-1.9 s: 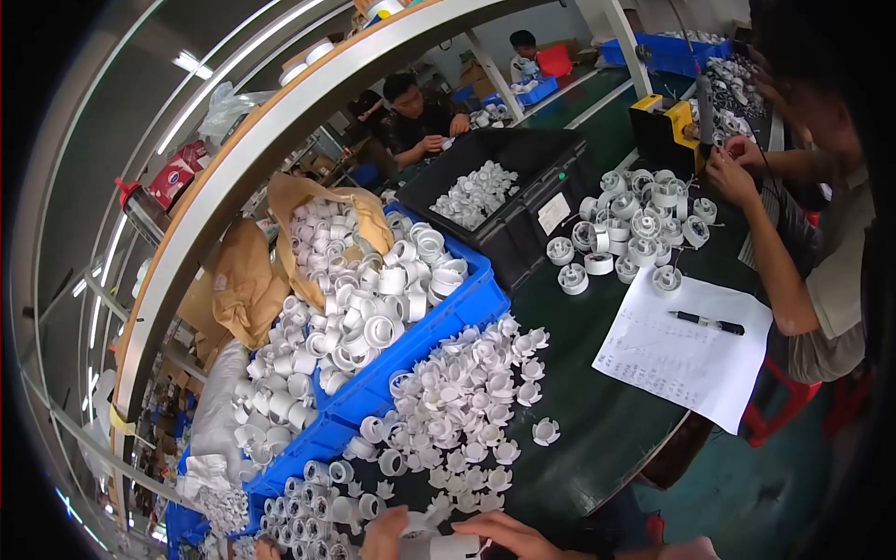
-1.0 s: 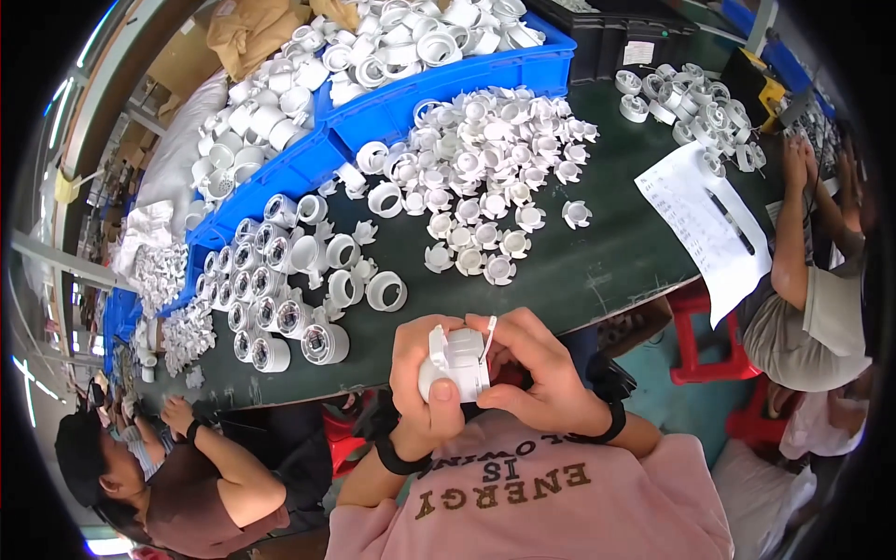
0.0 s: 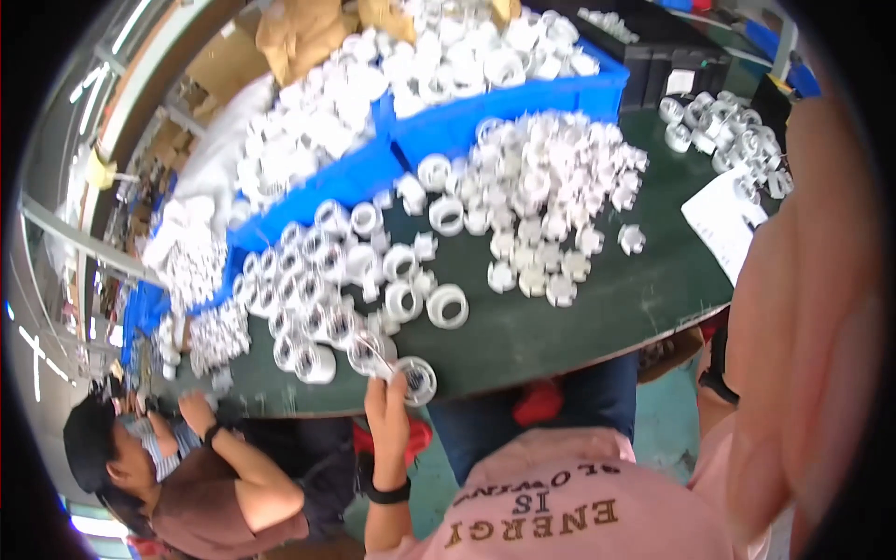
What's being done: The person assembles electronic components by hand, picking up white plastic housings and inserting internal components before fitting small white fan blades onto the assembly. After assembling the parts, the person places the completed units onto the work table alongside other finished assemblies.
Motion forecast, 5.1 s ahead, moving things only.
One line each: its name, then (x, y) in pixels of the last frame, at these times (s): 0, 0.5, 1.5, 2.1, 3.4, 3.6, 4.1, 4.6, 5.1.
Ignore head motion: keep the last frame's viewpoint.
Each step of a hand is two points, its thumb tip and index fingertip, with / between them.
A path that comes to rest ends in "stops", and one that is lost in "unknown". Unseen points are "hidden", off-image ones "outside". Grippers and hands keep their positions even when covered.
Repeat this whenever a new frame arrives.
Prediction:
white cylindrical fan assembly: (412, 381) (401, 372) (383, 348) (380, 349) stops
round white motor module with wire: (678, 137) (678, 137) (684, 134) (663, 159) (639, 233) (635, 230) (468, 387) (447, 367) (489, 378)
small white fan blade: (631, 239) (631, 239) (631, 239) (631, 239) (625, 238) (623, 234) (458, 409) (451, 369) (488, 382)
white plastic ring: (447, 305) (447, 305) (447, 305) (447, 305) (447, 305) (447, 305) (447, 305) (487, 388) (508, 375)
left hand: (401, 379)/(404, 369) (375, 367)/(372, 368) (405, 349)/(380, 327) (396, 353)/(370, 327) (495, 387)/(487, 363) (535, 372)/(533, 345) (424, 376)/(466, 342) (428, 362)/(428, 330) (465, 361)/(491, 355)

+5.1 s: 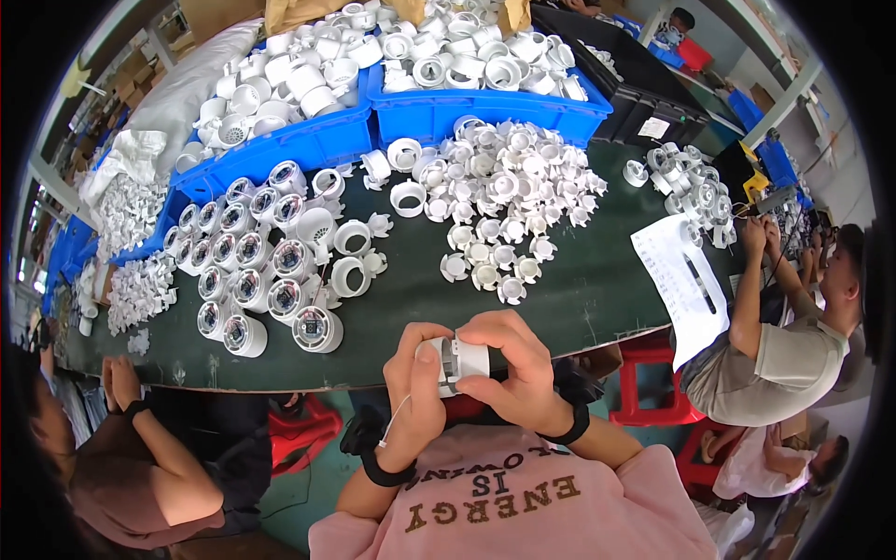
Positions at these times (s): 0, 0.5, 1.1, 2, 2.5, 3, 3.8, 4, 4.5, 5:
round white motor module with wire: (440, 367) (466, 388) (477, 330) (521, 331) (484, 358) (455, 391) (442, 364) (398, 382) (280, 372) (266, 338)
white plastic ring: (472, 363) (498, 389) (491, 310) (508, 324) (472, 359) (444, 393) hidden hidden hidden hidden
white housing with perforated end: hidden hidden hidden (288, 109) (426, 357) (414, 393) (416, 358) (394, 365) (294, 376) (280, 341)
round white motor module with wire: (636, 174) (636, 174) (636, 174) (636, 174) (636, 174) (636, 174) (636, 174) (636, 174) (625, 175) (592, 217)
left hand: (429, 344)/(446, 343) (470, 383)/(474, 356) (510, 382)/(464, 285) (283, 95)/(287, 111) (456, 408)/(413, 316) (408, 403)/(410, 351) (427, 377)/(410, 336) (409, 376)/(388, 343) (278, 358)/(269, 355) (278, 353)/(251, 342)
right hand: (458, 383)/(467, 335) (507, 399)/(468, 340) (468, 346)/(484, 289) (506, 347)/(509, 304) (479, 395)/(458, 321) (453, 429)/(450, 350) (437, 388)/(445, 339) (491, 330)/(489, 293) (620, 184)/(630, 164) (579, 226)/(600, 218)

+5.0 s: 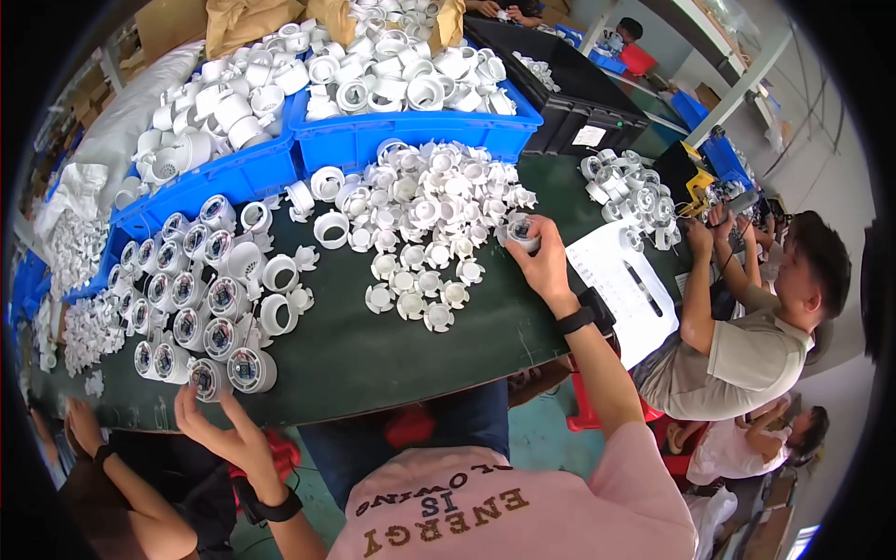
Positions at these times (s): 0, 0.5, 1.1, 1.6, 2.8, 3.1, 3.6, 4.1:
round white motor module with wire: (522, 232) (522, 233) (528, 238) (519, 233) (299, 395) (289, 417) (300, 430) (317, 433)
small white fan blade: (504, 235) (511, 247) (518, 250) (508, 242) (314, 392) hidden hidden hidden
white plastic ring: (332, 230) (332, 230) (332, 230) (332, 230) (321, 388) (307, 408) (322, 424) (337, 427)
left hand: (219, 394)/(192, 384) (342, 375)/(333, 361) (337, 375)/(332, 364) (359, 390)/(358, 378) (288, 380)/(306, 375) (266, 400)/(286, 390) (279, 419)/(298, 398) (310, 426)/(322, 396)
right hand: (510, 242)/(532, 232) (521, 244)/(524, 217) (528, 250)/(531, 222) (520, 244)/(520, 212) (331, 377)/(314, 360) (323, 423)/(293, 375) (323, 449)/(303, 394) (343, 458)/(309, 383)

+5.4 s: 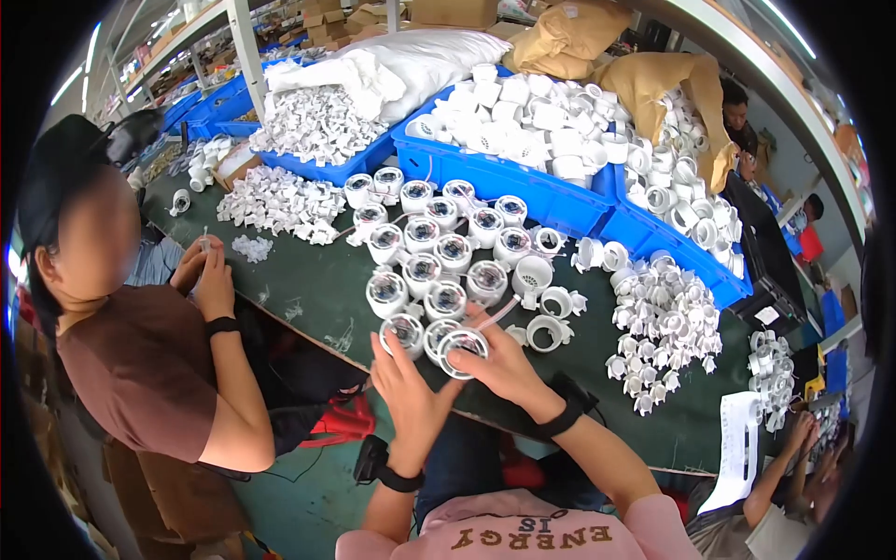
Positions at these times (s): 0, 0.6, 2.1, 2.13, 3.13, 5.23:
white cylindrical fan assembly: (441, 337) (415, 329) (405, 328) stops
round white motor module with wire: (402, 335) (373, 306) (365, 299) stops
white housing with perforated end: (410, 347) (380, 319) (369, 316) stops
round white motor module with wire: (463, 353) (516, 247) (562, 258) (564, 260) (627, 380) (443, 355)
white plastic ring: (468, 360) (513, 256) (561, 267) (563, 270) (621, 385) hidden
white housing with perforated end: (532, 276) (509, 263) (554, 276) (557, 278) (564, 387) (445, 364)
left hand: (456, 377)/(391, 331) (436, 346)/(372, 305) (514, 413)/(495, 372) (515, 412)/(496, 370) (577, 405)/(565, 357) (445, 334)/(437, 326)
right hand: (450, 355)/(456, 314) (509, 243)/(527, 250) (555, 256)/(569, 254) (560, 257)/(574, 257) (636, 368)/(597, 372) (772, 350)/(785, 364)

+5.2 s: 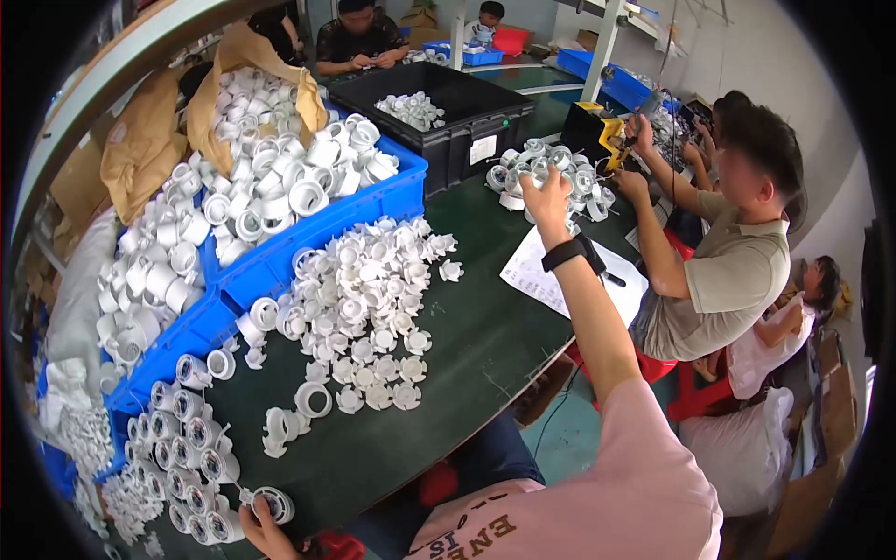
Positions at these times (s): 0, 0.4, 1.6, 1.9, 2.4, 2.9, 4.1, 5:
bunch of round white motor modules: (526, 175) (529, 189) (459, 222) stops
round white motor module with wire: hidden hidden hidden hidden (417, 277) (435, 345) (485, 314) (450, 305)
left hand: (252, 497)/(248, 492) (258, 508)/(239, 503) (270, 501)/(244, 498) (273, 498)/(245, 497) (275, 495)/(245, 494) (272, 496)/(246, 495) (353, 475)/(331, 456) (392, 451)/(376, 435)
right hand: (520, 176)/(552, 166) (529, 180)/(547, 168) (456, 215)/(458, 191) (461, 219)/(459, 191) (402, 303)/(404, 269) (428, 361)/(426, 331) (494, 317)/(486, 290) (455, 310)/(447, 284)

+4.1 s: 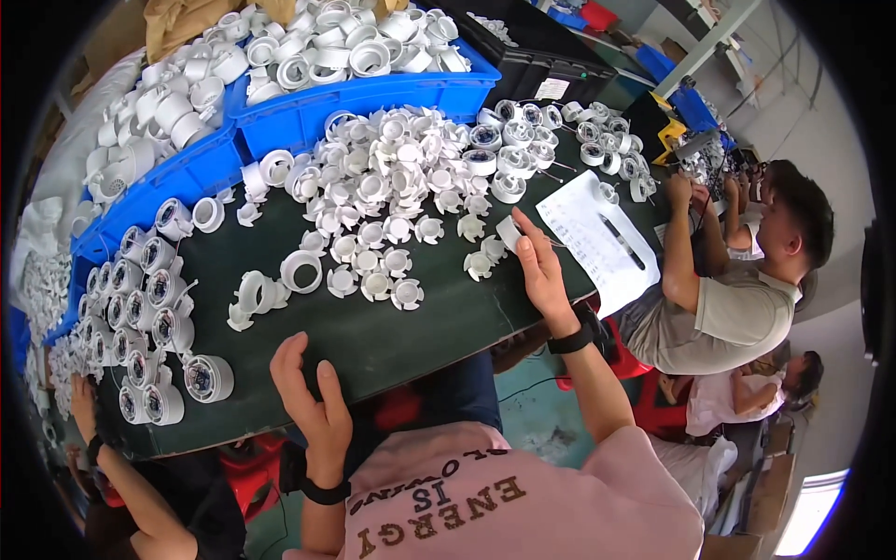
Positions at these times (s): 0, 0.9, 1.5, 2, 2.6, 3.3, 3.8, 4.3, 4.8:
round white motor module with wire: (512, 234) (477, 213) (456, 212) (262, 401) (304, 401) (322, 436) (352, 368) (403, 354) (351, 358)
small white fan blade: hidden (469, 226) (377, 306) (282, 397) (324, 397) hidden hidden hidden hidden
white plastic ring: (301, 272) (301, 272) (301, 272) (298, 273) (345, 405) (346, 429) (340, 348) (377, 352) (329, 363)
white housing with perforated end: hidden hidden hidden hidden hidden hidden hidden (113, 183) (289, 381)
left hand: (321, 366)/(303, 338) (372, 349)/(361, 326) (369, 364)/(351, 330) (259, 395)/(263, 367) (287, 390)/(311, 367) (311, 431)/(325, 397) (393, 419)/(327, 337) (133, 181)/(119, 177) (325, 403)/(322, 355)
right hand: (522, 239)/(520, 211) (482, 219)/(481, 191) (454, 236)/(457, 179) (325, 298)/(318, 288) (348, 442)/(341, 390) (350, 453)/(327, 401) (334, 392)/(321, 317) (378, 384)/(370, 315) (354, 394)/(320, 312)

